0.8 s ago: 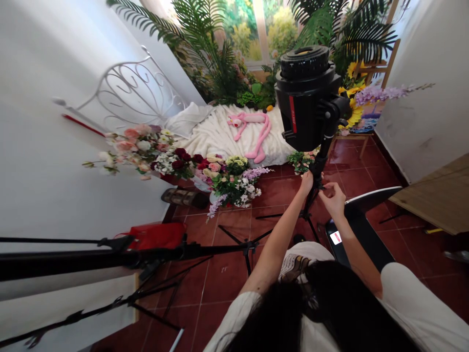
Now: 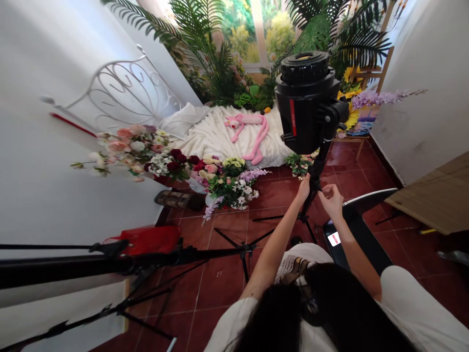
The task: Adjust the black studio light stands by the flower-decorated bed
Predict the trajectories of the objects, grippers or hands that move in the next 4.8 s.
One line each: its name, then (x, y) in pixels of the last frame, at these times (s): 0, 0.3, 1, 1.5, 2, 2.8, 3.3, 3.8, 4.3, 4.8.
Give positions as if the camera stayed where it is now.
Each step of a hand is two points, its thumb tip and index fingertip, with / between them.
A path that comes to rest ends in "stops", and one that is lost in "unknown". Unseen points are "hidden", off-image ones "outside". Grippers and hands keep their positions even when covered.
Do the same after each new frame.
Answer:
black light stand with softbox: (103, 264) (103, 264) (103, 264) (120, 253) (132, 250) (139, 241) (143, 242) (140, 240) (140, 241) (134, 244)
right hand: (319, 190)/(324, 190) (319, 190)/(326, 191) (315, 175)/(324, 175) (314, 172)/(322, 179) (279, 189)/(285, 192) (176, 239)/(181, 237) (170, 238)/(185, 237) unknown

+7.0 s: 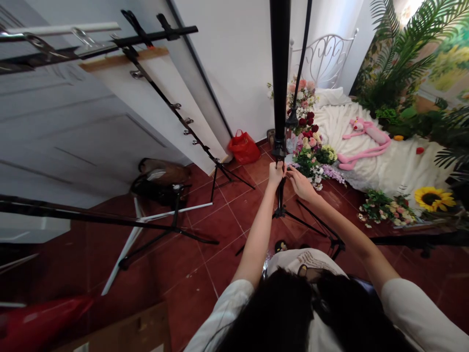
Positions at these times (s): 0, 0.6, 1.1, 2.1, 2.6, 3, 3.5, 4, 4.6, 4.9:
right hand: (290, 178)/(284, 172) (287, 179)/(283, 169) (286, 177)/(281, 168) (288, 174)/(282, 176) (282, 171)/(280, 170) unknown

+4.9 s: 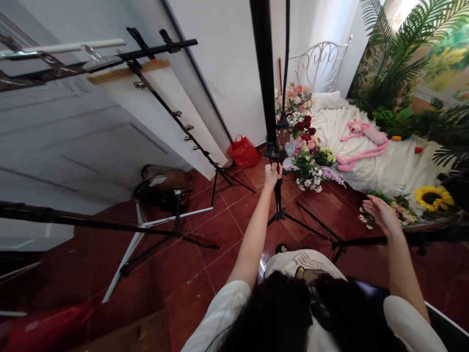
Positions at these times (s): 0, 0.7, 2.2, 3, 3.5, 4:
black light stand with red-striped lamp head: (438, 236) (438, 236) (422, 230) (437, 229) outside outside
black light stand with softbox: (272, 141) (285, 178) stops
left hand: (273, 161)/(280, 174) (276, 179)/(276, 179) (436, 243)/(424, 243) (427, 241)/(426, 241) (446, 237)/(437, 237) (457, 229)/(431, 242)
right hand: (371, 199)/(368, 198) (418, 255)/(404, 246) (415, 242)/(412, 262) (433, 219)/(462, 220) outside outside

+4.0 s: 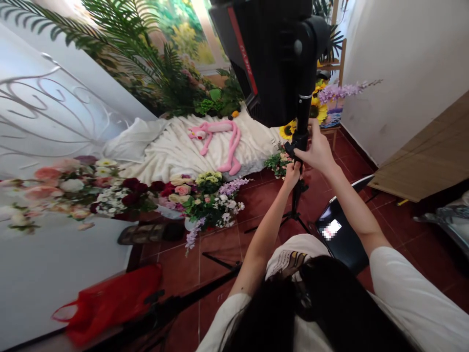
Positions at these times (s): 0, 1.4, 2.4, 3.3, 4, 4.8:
black light stand with red-striped lamp head: (301, 135) (304, 138) (301, 138) (299, 140) (307, 147) (307, 147)
black light stand with softbox: (150, 321) (150, 321) (150, 321) (150, 321) (150, 321) outside
left hand: (296, 162)/(302, 175) (298, 162)/(303, 175) (297, 162)/(303, 175) (303, 174)/(301, 173) unknown
right hand: (288, 145)/(298, 125) (301, 203)/(303, 189) (303, 184)/(313, 187) (302, 184)/(314, 187) (281, 219)/(291, 217) (202, 270)/(210, 268)

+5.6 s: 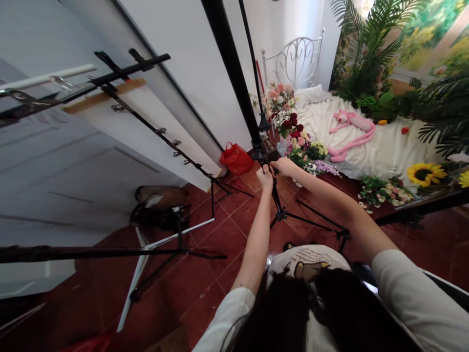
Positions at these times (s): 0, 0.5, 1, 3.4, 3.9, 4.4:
black light stand with softbox: (256, 146) (256, 144) (256, 145) (263, 157) stops
right hand: (277, 170)/(274, 169) (274, 171)/(274, 171) (275, 171)/(270, 167) (263, 177)/(264, 165) (277, 178)/(271, 173) (274, 167)/(272, 168)

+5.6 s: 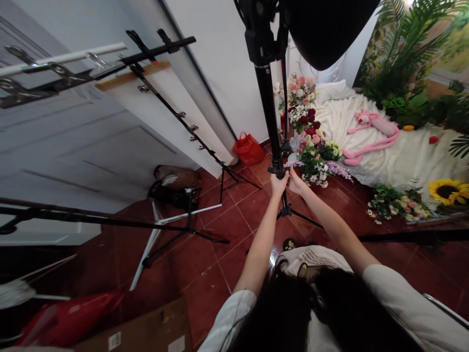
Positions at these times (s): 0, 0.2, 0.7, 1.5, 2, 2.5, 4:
black light stand with red-striped lamp head: (451, 237) (451, 237) (451, 237) (451, 237) (451, 237) (451, 237) outside
left hand: (288, 170)/(285, 170) (288, 171)/(285, 170) (288, 171)/(284, 170) (287, 175)/(281, 173) (329, 193)/(326, 190) (459, 234)/(460, 231) (459, 233)/(444, 239)
right hand: (287, 165)/(279, 173) (285, 164)/(278, 173) (285, 162)/(287, 169) (303, 181)/(303, 184) (388, 218)/(380, 216) (426, 251)/(409, 247) (419, 243)/(429, 260)

